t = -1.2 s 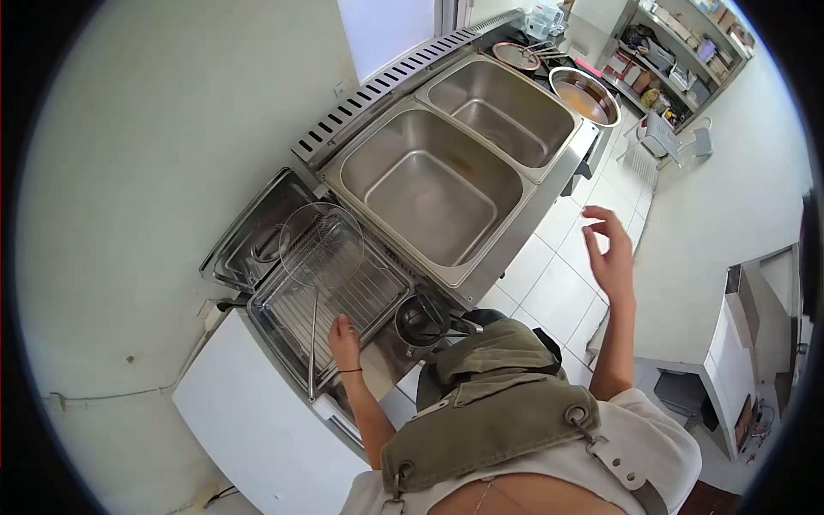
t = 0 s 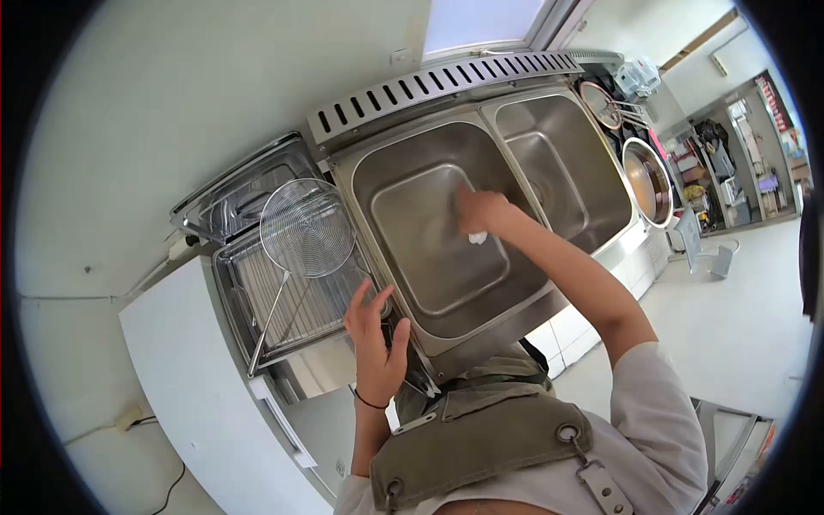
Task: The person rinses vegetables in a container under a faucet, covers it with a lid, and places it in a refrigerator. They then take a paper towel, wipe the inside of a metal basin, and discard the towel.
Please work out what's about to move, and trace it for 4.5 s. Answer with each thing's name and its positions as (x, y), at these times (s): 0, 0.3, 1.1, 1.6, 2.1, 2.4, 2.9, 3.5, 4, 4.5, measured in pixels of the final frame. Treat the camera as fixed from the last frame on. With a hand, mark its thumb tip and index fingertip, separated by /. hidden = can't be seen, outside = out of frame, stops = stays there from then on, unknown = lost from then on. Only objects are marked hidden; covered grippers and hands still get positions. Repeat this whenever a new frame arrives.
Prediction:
crumpled white paper towel: (476, 236) (470, 220) (523, 254) (539, 303) (475, 213) (451, 174) (446, 166) (501, 275) hidden hidden
left hand: (407, 322)/(392, 291) (361, 330)/(345, 308) (334, 366)/(316, 344) (343, 378)/(328, 353) (316, 393)/(299, 371) (296, 400)/(278, 384) (311, 371)/(293, 354) (327, 362)/(308, 344) (321, 380)/(296, 360) (309, 403)/(284, 387)
right hand: (470, 228)/(465, 186) (458, 211)/(460, 177) (534, 263)/(531, 242) (545, 316)/(560, 320) (482, 217)/(490, 212) (456, 178)/(459, 174) (448, 179)/(454, 180) (498, 266)/(500, 264) (438, 311)/(445, 306) (396, 235)/(394, 234)

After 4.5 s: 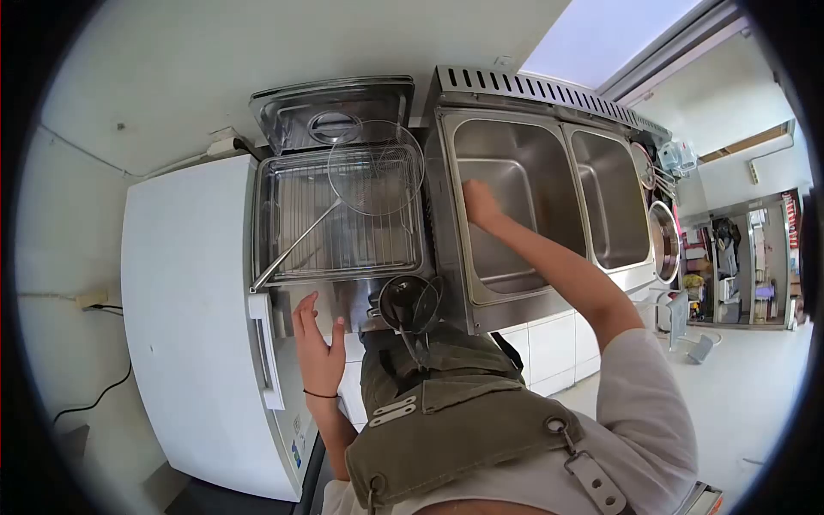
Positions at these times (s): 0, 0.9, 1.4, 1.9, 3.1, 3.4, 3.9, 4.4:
crumpled white paper towel: hidden (505, 278) (369, 252) hidden hidden (698, 308) hidden hidden
left hand: (337, 320)/(316, 295) (374, 316)/(370, 279) (371, 267)/(366, 246) (415, 256)/(360, 241) (733, 304)/(730, 302) (700, 313)/(696, 309) (651, 275)/(648, 278) (672, 255)/(668, 255)
right hand: (461, 199)/(457, 199) (519, 286)/(516, 270) (492, 328)/(502, 311) (635, 320)/(638, 314) (710, 375)/(707, 375) (711, 377)/(707, 378) (739, 318)/(737, 319) (752, 287)/(754, 288)

